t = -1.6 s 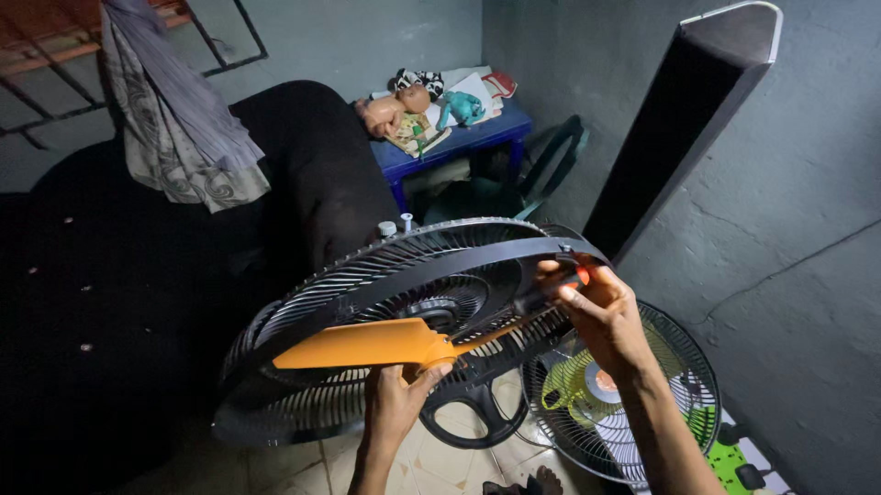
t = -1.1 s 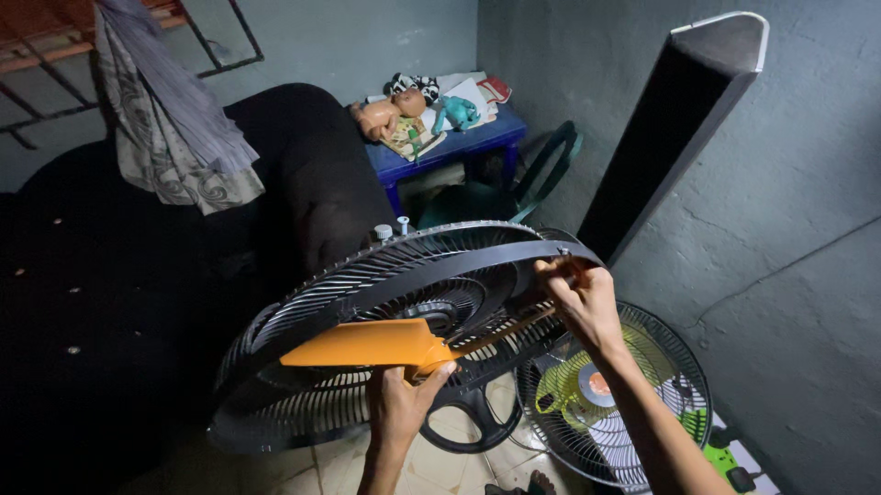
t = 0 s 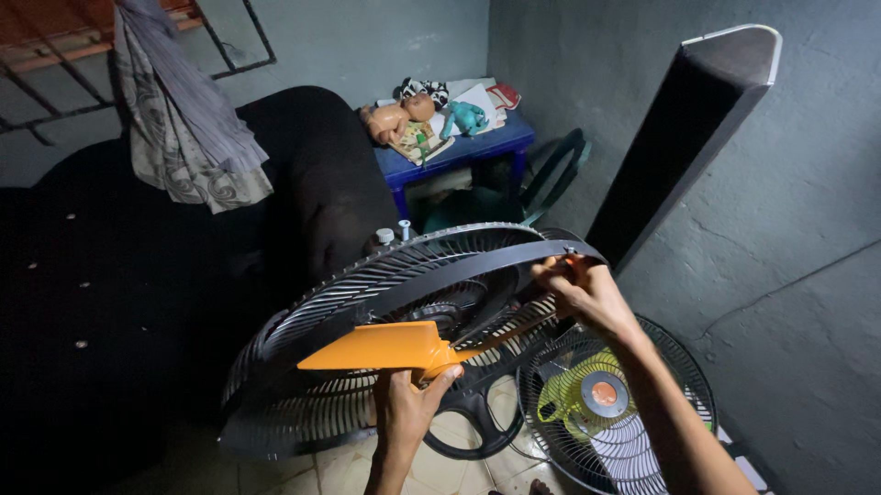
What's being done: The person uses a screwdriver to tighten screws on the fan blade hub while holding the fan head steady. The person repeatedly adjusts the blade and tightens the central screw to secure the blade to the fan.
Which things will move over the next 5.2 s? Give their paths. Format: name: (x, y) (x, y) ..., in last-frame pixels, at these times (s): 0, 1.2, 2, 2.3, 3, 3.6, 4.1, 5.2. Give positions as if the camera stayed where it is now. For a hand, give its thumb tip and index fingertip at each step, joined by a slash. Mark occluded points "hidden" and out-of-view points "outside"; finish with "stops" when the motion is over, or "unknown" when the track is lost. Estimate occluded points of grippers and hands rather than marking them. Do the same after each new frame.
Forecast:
orange and black screwdriver: (527, 293) (533, 298) (544, 363) (528, 383) (527, 375) (523, 315) (521, 310) (516, 293)
right hand: (547, 275)/(547, 270) (545, 280)/(547, 270) (578, 377)/(581, 370) (552, 408)/(561, 387) (555, 393)/(557, 374) (548, 304)/(552, 292) (545, 293)/(549, 281) (537, 277)/(537, 268)

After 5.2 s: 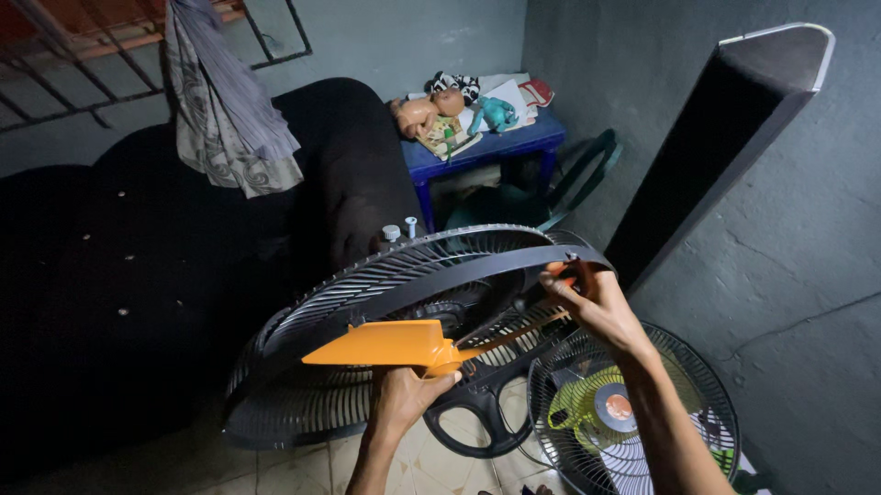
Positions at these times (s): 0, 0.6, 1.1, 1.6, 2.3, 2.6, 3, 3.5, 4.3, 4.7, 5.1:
orange and black screwdriver: (526, 300) (525, 305) (520, 304) (522, 311) (519, 313) (521, 317) (522, 317) (521, 311) (521, 304) (522, 309) (519, 318)
right hand: (548, 285)/(550, 276) (554, 300)/(551, 279) (553, 289)/(550, 272) (545, 293)/(544, 278) (550, 299)/(544, 288) (556, 308)/(551, 294) (543, 312)/(548, 288) (538, 299)/(545, 281) (546, 293)/(543, 281) (555, 291)/(551, 282) (554, 301)/(546, 291)

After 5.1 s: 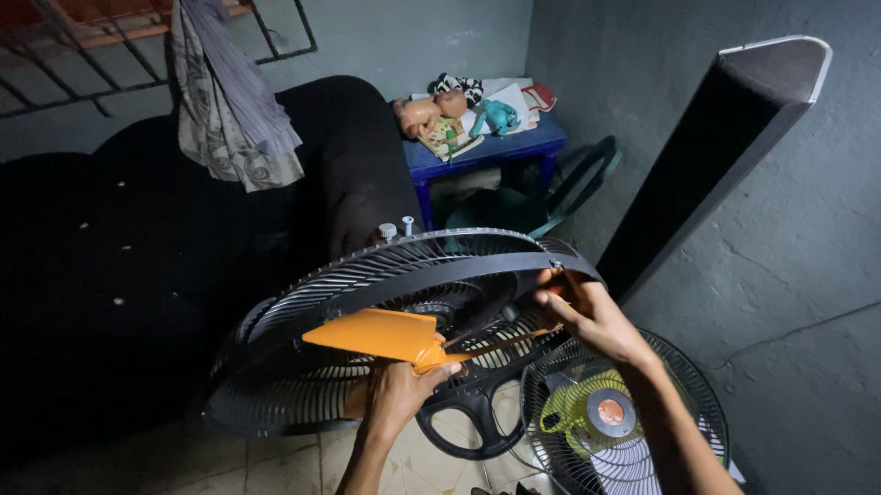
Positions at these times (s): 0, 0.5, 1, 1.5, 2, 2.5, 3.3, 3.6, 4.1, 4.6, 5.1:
right hand: (547, 296)/(540, 286) (549, 311)/(538, 305) (548, 302)/(542, 289) (544, 321)/(534, 302) (557, 332)/(541, 316) (539, 301)/(545, 295) (544, 302)/(540, 284) (535, 293)/(540, 279) (532, 293)/(537, 282) (534, 292)/(534, 288) (549, 285)/(543, 282)

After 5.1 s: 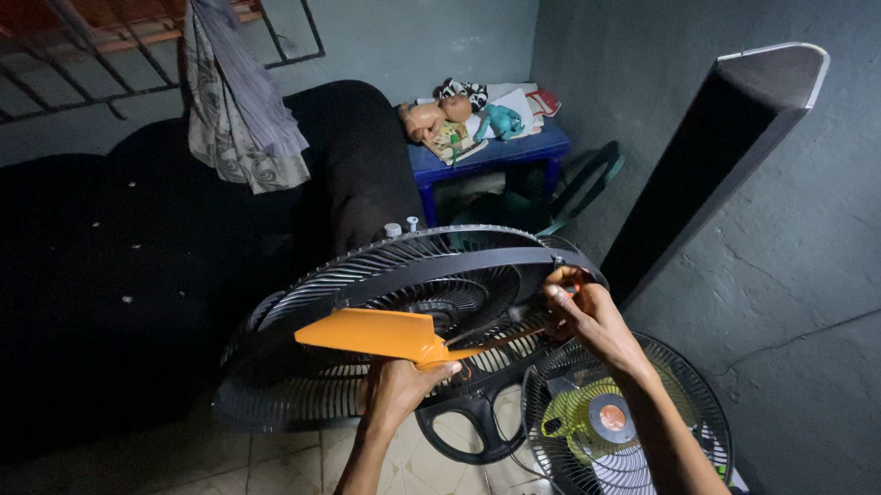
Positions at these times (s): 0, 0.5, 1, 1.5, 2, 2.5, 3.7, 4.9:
right hand: (553, 290)/(546, 287) (548, 286)/(546, 277) (548, 282)/(545, 276) (545, 284)/(542, 280) (545, 282)/(546, 282) (534, 292)/(531, 277) (545, 309)/(542, 302) (537, 310)/(529, 282)

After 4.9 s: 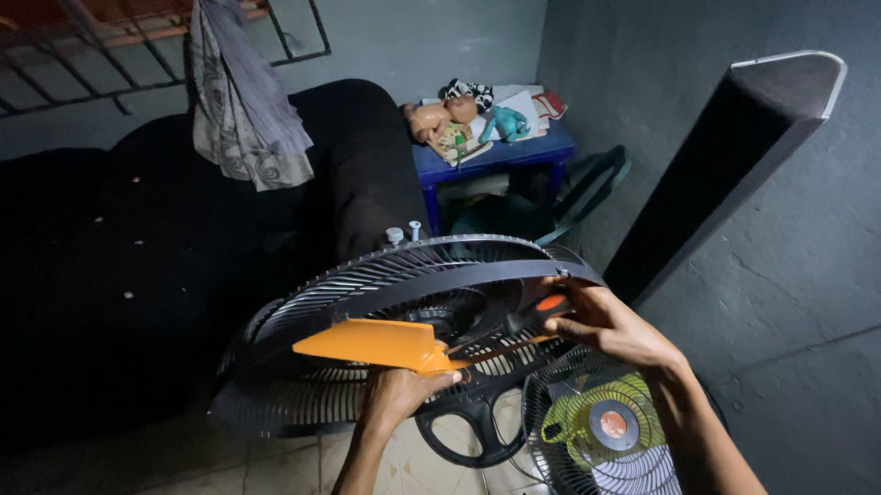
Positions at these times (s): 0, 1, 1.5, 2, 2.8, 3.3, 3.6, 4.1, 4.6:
orange and black screwdriver: (515, 320) (517, 308) (528, 325) (557, 346) (532, 386) (531, 387) (539, 369) (513, 309) (517, 303)
right hand: (545, 320)/(537, 292) (529, 296)/(535, 288) (552, 316)/(555, 295) (595, 343)/(592, 334) (576, 401)/(577, 386) (562, 412)/(569, 394) (575, 385)/(585, 360) (538, 305)/(546, 278) (544, 289)/(545, 277)

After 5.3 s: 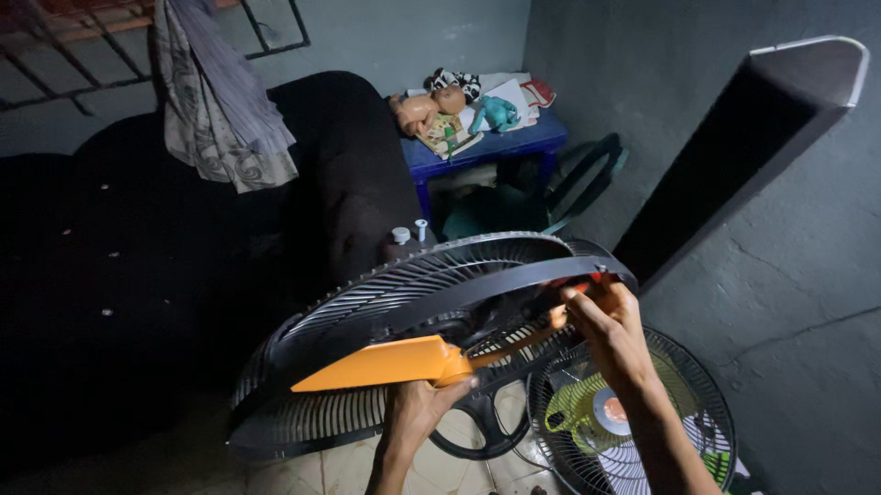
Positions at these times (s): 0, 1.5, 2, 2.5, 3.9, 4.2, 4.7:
orange and black screwdriver: (542, 305) (539, 334) (544, 338) (541, 341) (550, 350) (550, 349) (557, 360)
orange fan blade: (440, 362) (440, 368) (445, 373) stops
left hand: (472, 383)/(453, 360) (474, 397)/(451, 366) (483, 397)/(451, 369) stops
right hand: (572, 292)/(568, 285) (583, 326)/(569, 320) (576, 318)/(569, 301) (579, 312)/(568, 306) (589, 364)/(570, 348) (587, 350)/(567, 327) (597, 368)/(567, 327)

